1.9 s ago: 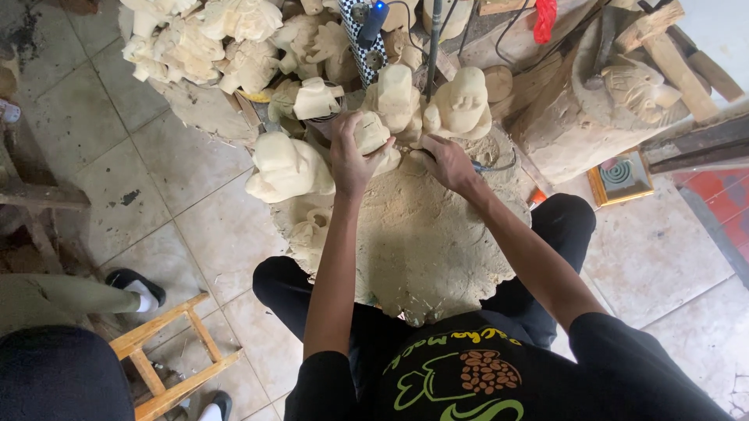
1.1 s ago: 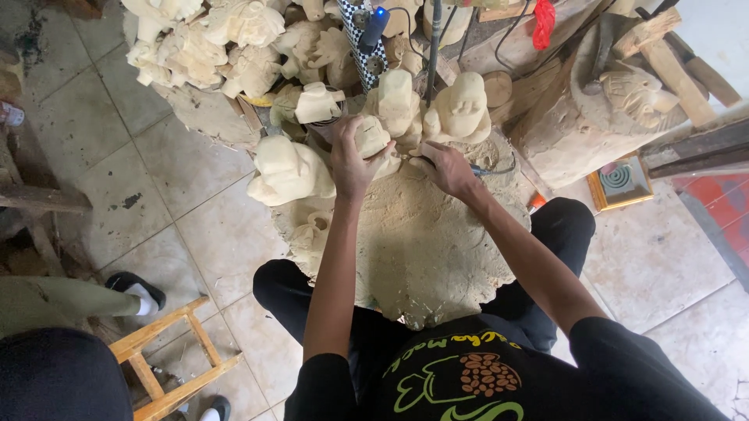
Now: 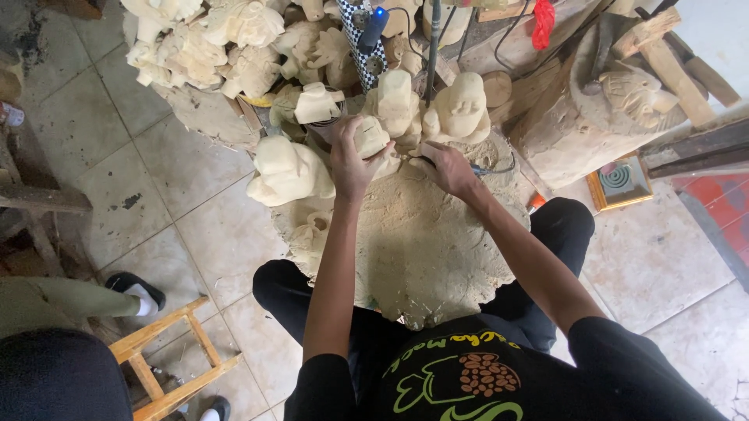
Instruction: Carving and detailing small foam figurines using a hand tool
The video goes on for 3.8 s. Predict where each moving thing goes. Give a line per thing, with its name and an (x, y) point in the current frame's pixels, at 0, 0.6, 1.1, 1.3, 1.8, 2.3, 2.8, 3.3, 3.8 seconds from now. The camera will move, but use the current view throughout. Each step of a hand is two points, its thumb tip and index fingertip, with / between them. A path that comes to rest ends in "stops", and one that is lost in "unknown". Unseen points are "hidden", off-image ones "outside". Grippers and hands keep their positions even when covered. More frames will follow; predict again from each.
cream carved seated figurine: (373, 145) (373, 144) (374, 145) (374, 144) (371, 144) (371, 143) (373, 145) (386, 159) (396, 163)
handheld rotary carving tool: (440, 164) (440, 164) (440, 167) (440, 165) (438, 166) (438, 165) (440, 163) (441, 146) (439, 146)
left hand: (397, 140)/(361, 115) (396, 139)/(360, 114) (395, 140)/(360, 116) (396, 139)/(360, 114) (393, 138)/(358, 116) (392, 137)/(359, 114) (392, 147)/(361, 114) (403, 149)/(373, 109) (413, 150)/(380, 111)
right hand: (415, 163)/(421, 161) (413, 164)/(422, 162) (412, 169)/(418, 160) (413, 167)/(420, 159) (412, 166)/(425, 163) (409, 163)/(419, 161) (417, 164)/(425, 160) (422, 147)/(427, 142) (414, 141)/(420, 140)

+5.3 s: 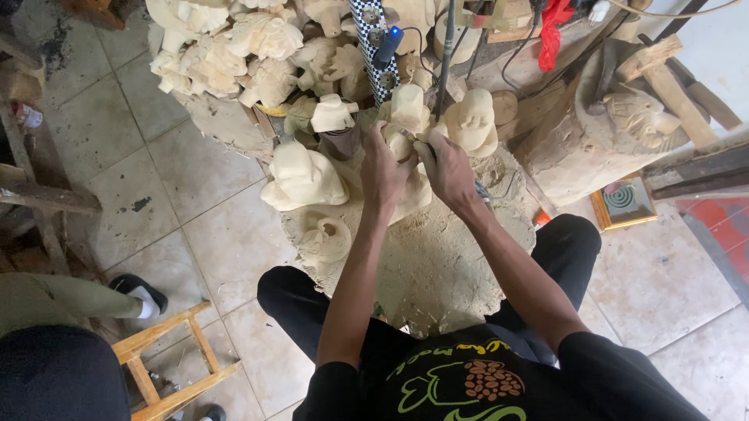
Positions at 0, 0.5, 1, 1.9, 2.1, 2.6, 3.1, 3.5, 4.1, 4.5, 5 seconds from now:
handheld rotary carving tool: (439, 157) (449, 144) (445, 153) (439, 155) (439, 156) (443, 158) (442, 159) (442, 164) (443, 163) (440, 162) (433, 156)
right hand: (414, 146)/(421, 146) (435, 140)/(435, 137) (420, 155)/(429, 150) (421, 149)/(421, 149) (423, 150)/(421, 145) (425, 152)/(423, 146) (427, 155)/(424, 149) (426, 159)/(422, 153) (426, 158)/(422, 151) (423, 157)/(420, 151) (414, 153)/(410, 146)

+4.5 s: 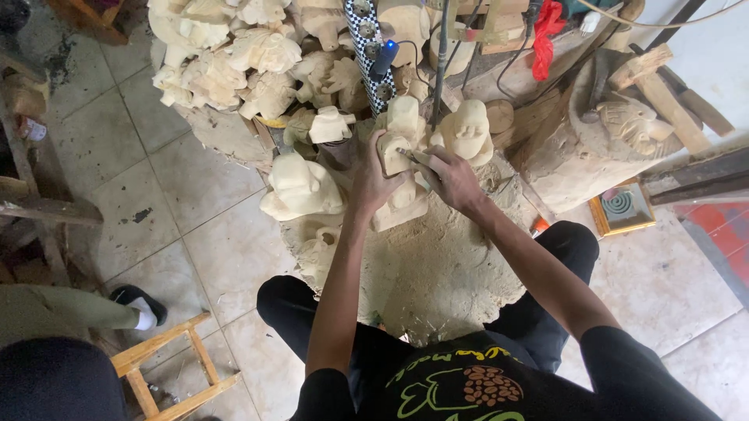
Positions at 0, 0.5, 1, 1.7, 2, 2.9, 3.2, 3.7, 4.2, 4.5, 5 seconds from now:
cream carved seated figurine: (399, 179) (397, 179) (382, 178) stops
handheld rotary carving tool: (437, 171) (430, 165) (424, 162) (427, 162) (423, 163) (425, 171) (425, 166) (429, 166) (429, 178) stops
left hand: (410, 168)/(385, 124) (408, 172)/(386, 128) (394, 168)/(375, 126) (393, 166)/(371, 125) (392, 165)/(371, 124) (391, 164)/(370, 123) (392, 166)/(371, 125) (392, 164)/(370, 123) (373, 139)/(371, 126) stops
right hand: (420, 166)/(416, 161) (410, 162)/(407, 156) (404, 156)/(407, 154) (405, 156)/(406, 151) (405, 159)/(403, 151) (406, 170)/(402, 160) (407, 162)/(403, 153) (411, 164)/(410, 157) (407, 176)/(410, 173) stops

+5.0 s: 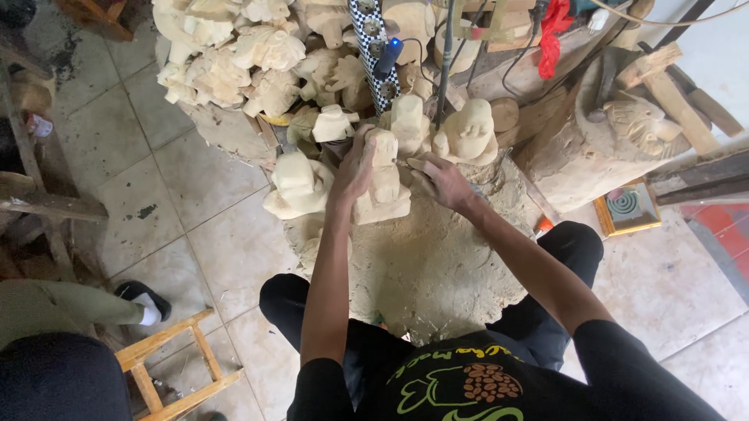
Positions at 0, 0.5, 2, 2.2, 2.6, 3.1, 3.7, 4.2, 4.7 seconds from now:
right hand: (414, 173)/(412, 167) (411, 175)/(410, 168) (410, 162)/(405, 153) (408, 162)/(405, 153) (408, 158)/(408, 151) (411, 154)/(408, 151) (407, 164)/(402, 160) stops

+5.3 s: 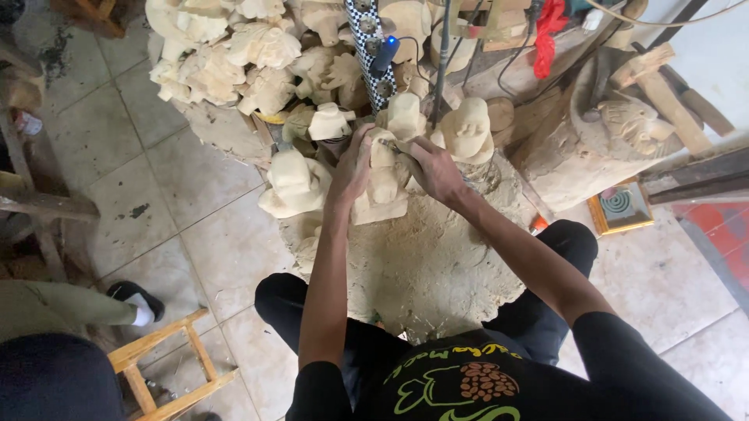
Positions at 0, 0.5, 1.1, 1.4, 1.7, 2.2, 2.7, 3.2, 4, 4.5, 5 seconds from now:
handheld rotary carving tool: (423, 161) (425, 167) (428, 167) (427, 167) (429, 170) (430, 169) (433, 160) (436, 154) (431, 162) (431, 171) (434, 182)
right hand: (402, 157)/(403, 157) (404, 164)/(408, 164) (404, 165)/(409, 163) (404, 169)/(412, 169) (406, 176)/(422, 178) (407, 170)/(416, 174) (411, 158)/(419, 161) (410, 150)/(417, 148) (408, 155)/(412, 155) (408, 164)/(409, 160) (408, 178)/(406, 174)

